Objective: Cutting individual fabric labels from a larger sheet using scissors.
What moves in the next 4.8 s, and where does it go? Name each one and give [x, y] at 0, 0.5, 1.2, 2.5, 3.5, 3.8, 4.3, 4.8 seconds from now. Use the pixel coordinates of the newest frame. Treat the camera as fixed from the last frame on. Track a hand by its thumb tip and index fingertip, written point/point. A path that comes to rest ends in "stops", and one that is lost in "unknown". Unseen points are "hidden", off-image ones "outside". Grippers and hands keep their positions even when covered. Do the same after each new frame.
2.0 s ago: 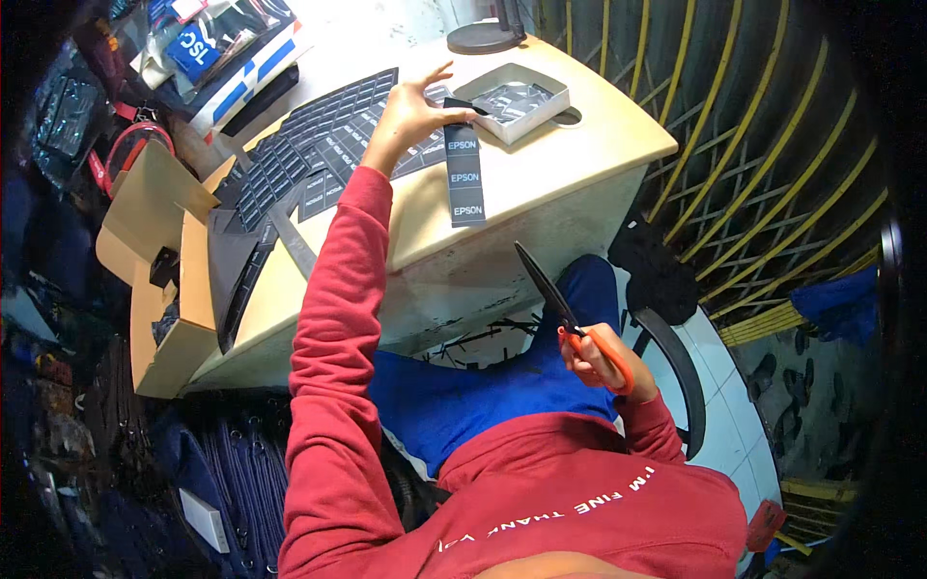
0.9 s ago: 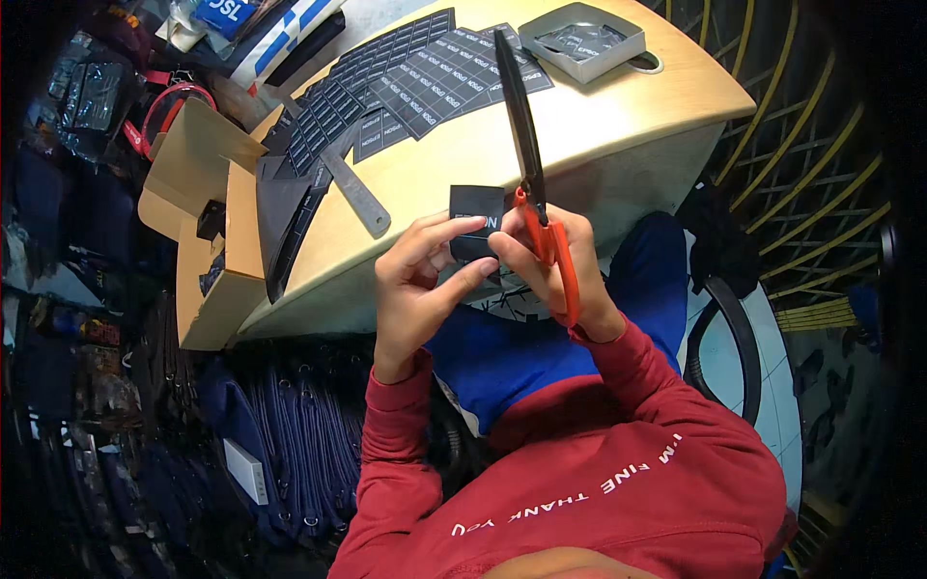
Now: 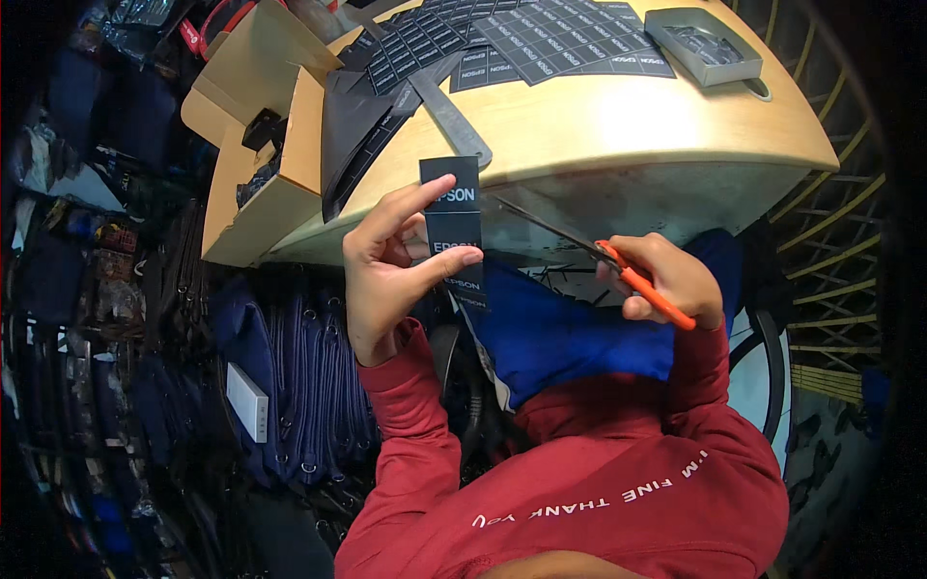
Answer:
orange-handled scissors: [605, 255] [603, 278] [604, 282] [598, 285] [630, 251] [643, 247] [676, 231] [651, 236]
black EPSON label strip: [455, 239] [498, 259] [509, 261] [506, 264] [669, 88] [680, 69] [614, 116] [512, 214]
single black EPSON label: hidden hidden hidden hidden [686, 19] [715, 40] hidden hidden
left hand: [474, 258]/[447, 178] [506, 291]/[507, 211] [513, 297]/[518, 216] [508, 298]/[515, 217] [692, 71]/[684, 28] [706, 59]/[695, 6] [615, 76]/[598, 53] [496, 209]/[476, 171]
right hand: [618, 314]/[612, 275] [634, 327]/[610, 303] [624, 322]/[617, 306] [597, 311]/[629, 305] [623, 271]/[650, 272] [634, 268]/[660, 271] [668, 251]/[689, 255] [642, 263]/[669, 262]

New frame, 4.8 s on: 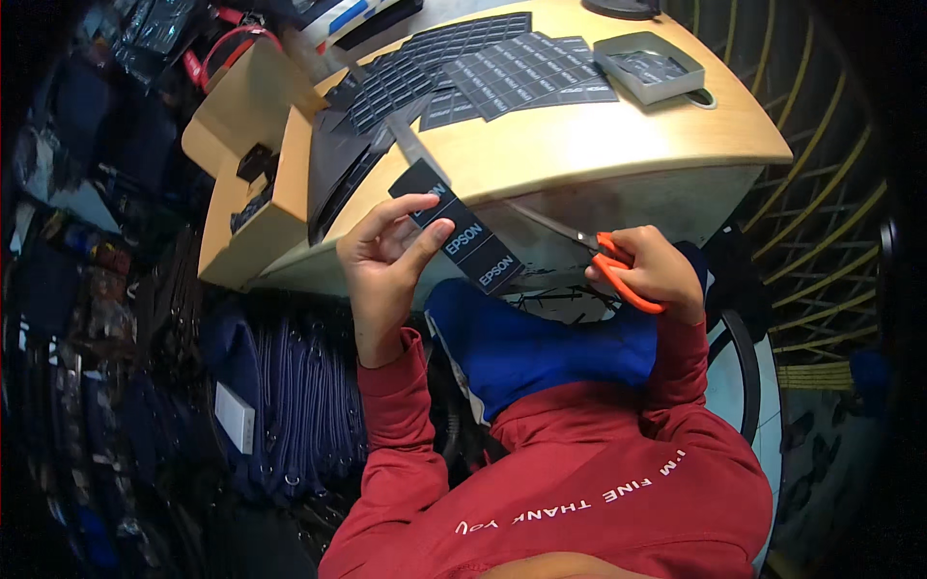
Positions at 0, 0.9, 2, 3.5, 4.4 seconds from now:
orange-handled scissors: [597, 248] [498, 305] [515, 371] [513, 365] [549, 316]
black EPSON label strip: [458, 232] [354, 333] [394, 385] [393, 389] [383, 391]
left hand: [444, 228]/[427, 198] [379, 349]/[336, 297] [406, 408]/[399, 340] [405, 412]/[400, 341] [394, 387]/[378, 315]
right hand: [589, 272]/[617, 270] [477, 350]/[494, 322] [528, 426]/[535, 380] [516, 407]/[548, 378] [547, 356]/[582, 338]

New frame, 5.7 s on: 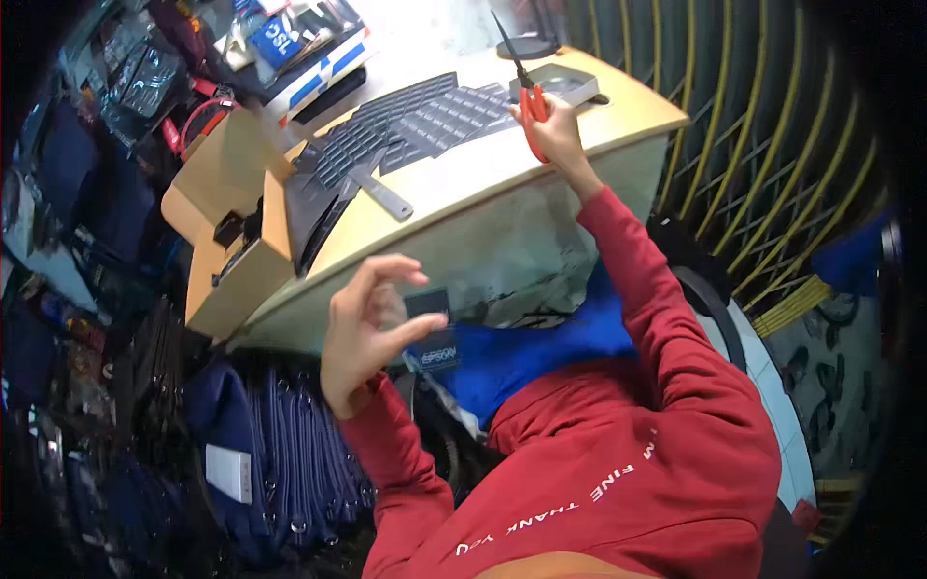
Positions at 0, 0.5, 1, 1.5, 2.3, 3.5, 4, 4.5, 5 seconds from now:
orange-handled scissors: [527, 90] [463, 230] [483, 229] [475, 256] [484, 296] [487, 306] [487, 306] [481, 304] [501, 277]
black EPSON label strip: [432, 330] [427, 298] [393, 271] [349, 276] [382, 299] [394, 311] [391, 311] [387, 303] [400, 285]
left hand: [439, 323]/[414, 269] [439, 301]/[391, 245] [416, 299]/[393, 246] [381, 303]/[338, 252] [402, 340]/[381, 274] [409, 351]/[396, 285] [410, 351]/[395, 284] [405, 342]/[390, 276] [413, 286]/[406, 255]
right hand: [515, 107]/[522, 107] [433, 276]/[436, 266] [463, 270]/[468, 256] [461, 317]/[461, 262] [509, 339]/[501, 316] [497, 333]/[528, 316] [499, 335]/[519, 319] [490, 330]/[527, 310] [500, 293]/[535, 295]

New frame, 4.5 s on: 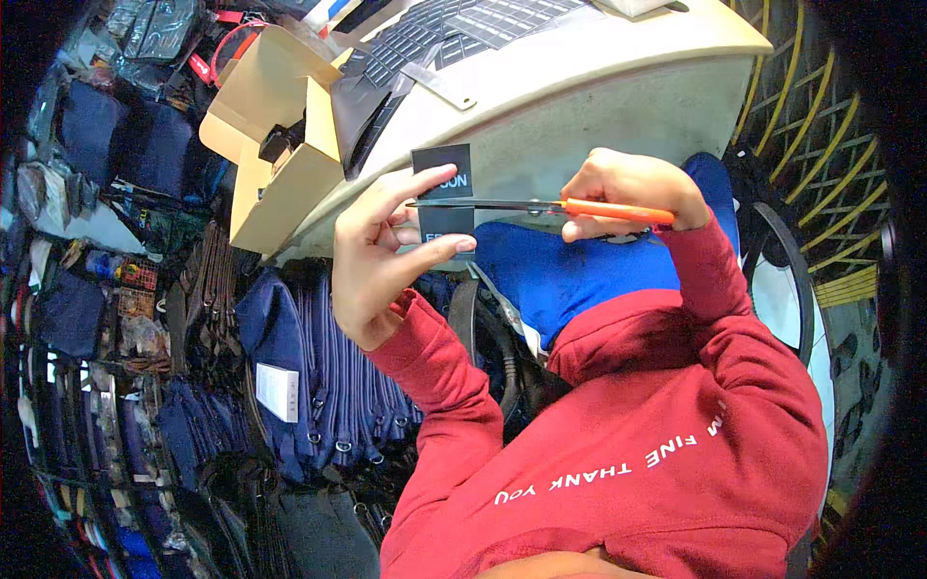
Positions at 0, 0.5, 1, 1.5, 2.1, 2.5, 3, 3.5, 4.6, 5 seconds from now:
orange-handled scissors: [553, 207] [572, 183] [578, 216] [594, 220] [605, 220] [607, 218] [615, 217] [614, 214] [665, 222] [690, 215]
black EPSON label strip: [445, 203] [460, 185] [515, 135] outside hidden hidden hidden hidden hidden hidden
black EPSON label sheet: [507, 16] [507, 16] [507, 16] [507, 16] [516, 30] [536, 43] [533, 49] [532, 56] stops
single black EPSON label: hidden [457, 147] [518, 116] outside hidden hidden hidden hidden hidden hidden
left hand: [465, 247]/[447, 171] [475, 185]/[466, 150] [541, 129]/[515, 82] outside [568, 54]/[547, 33] [567, 108]/[558, 64] [571, 115]/[565, 73] [513, 117]/[531, 93] [579, 92]/[595, 103] [589, 94]/[602, 106]
right hand: [563, 238]/[605, 220] [572, 200]/[608, 207] [579, 229]/[601, 233] [593, 228]/[618, 232] [600, 220]/[618, 226] [604, 221]/[618, 229] [609, 219]/[616, 222] [609, 217]/[616, 224] [661, 229]/[673, 242] [686, 235]/[686, 238]

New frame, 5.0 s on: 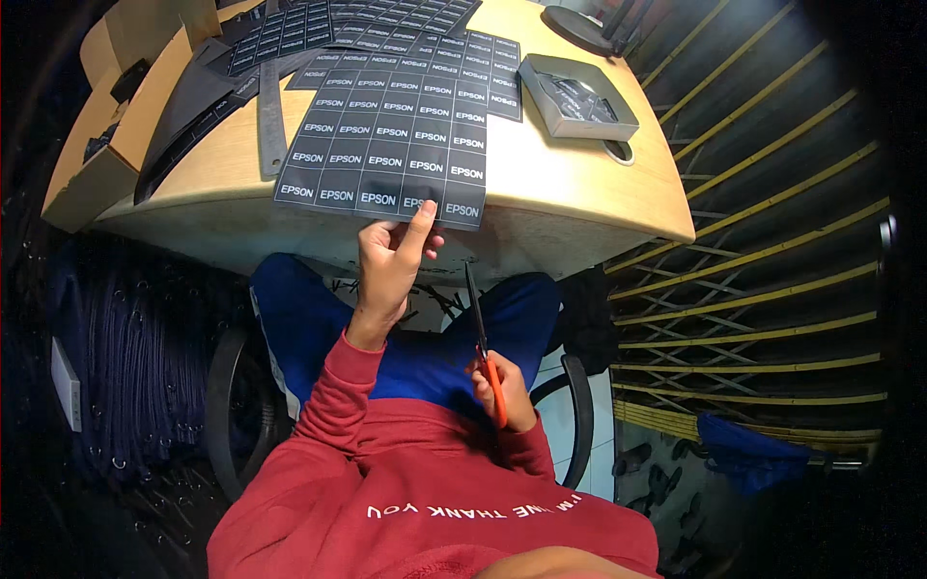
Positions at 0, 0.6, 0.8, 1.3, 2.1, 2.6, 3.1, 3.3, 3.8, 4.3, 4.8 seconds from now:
orange-handled scissors: [484, 356] [474, 353] [462, 351] [455, 315] [452, 311] [451, 311] [449, 312] [450, 312] [452, 309] [461, 297] [462, 297]
black EPSON label sheet: [391, 138] [392, 147] [393, 148] [404, 168] [408, 175] [407, 176] [407, 176] [406, 176] [409, 177] [424, 184] [426, 185]
left hand: [431, 207]/[440, 222] [433, 216]/[440, 222] [434, 223]/[439, 227] [448, 242]/[447, 238] [451, 246]/[448, 240] [449, 249]/[445, 242] [452, 249]/[448, 239] [453, 249]/[448, 239] [443, 234]/[435, 225] [451, 252]/[442, 250] [450, 256]/[440, 245]
right hand: [468, 380]/[471, 372] [475, 386]/[452, 365] [461, 382]/[445, 367] [453, 336]/[427, 332] [446, 321]/[424, 333] [446, 321]/[429, 342] [439, 319]/[429, 349] [437, 320]/[432, 353] [446, 322]/[424, 335] [456, 312]/[429, 327] [455, 305]/[430, 329]

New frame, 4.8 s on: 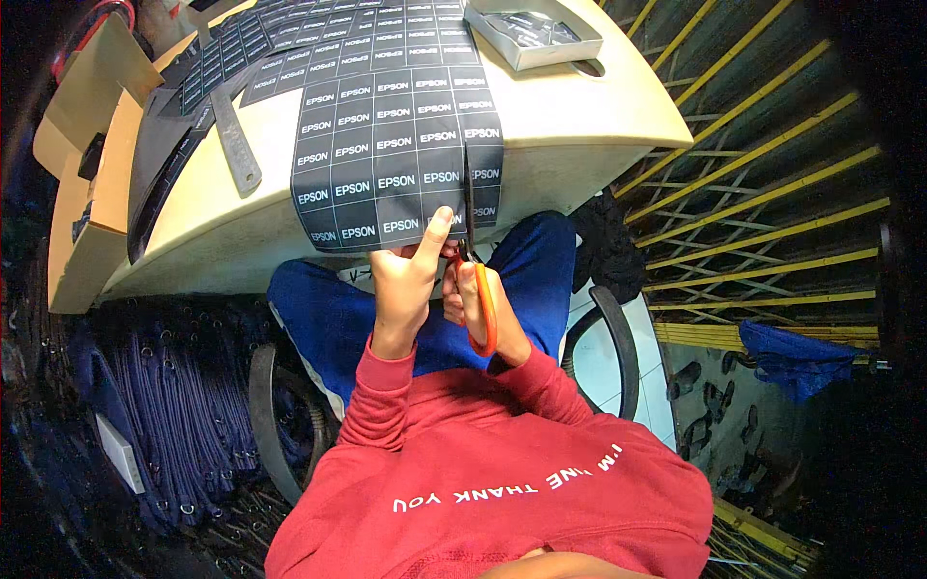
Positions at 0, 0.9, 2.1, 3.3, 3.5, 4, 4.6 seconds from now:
orange-handled scissors: [471, 253] [468, 252] [481, 242] [489, 233] stops
black EPSON label sheet: [397, 152] [397, 153] [411, 168] [420, 180] stops
left hand: [446, 216]/[434, 207] [448, 221]/[433, 208] [460, 245]/[439, 219] [462, 266]/[449, 242] [462, 266]/[451, 243] [462, 267]/[452, 246] [467, 271]/[457, 251]
right hand: [465, 263]/[448, 294] [462, 262]/[445, 289] [478, 251]/[452, 289] [490, 238]/[453, 268] [491, 237]/[455, 272] stops

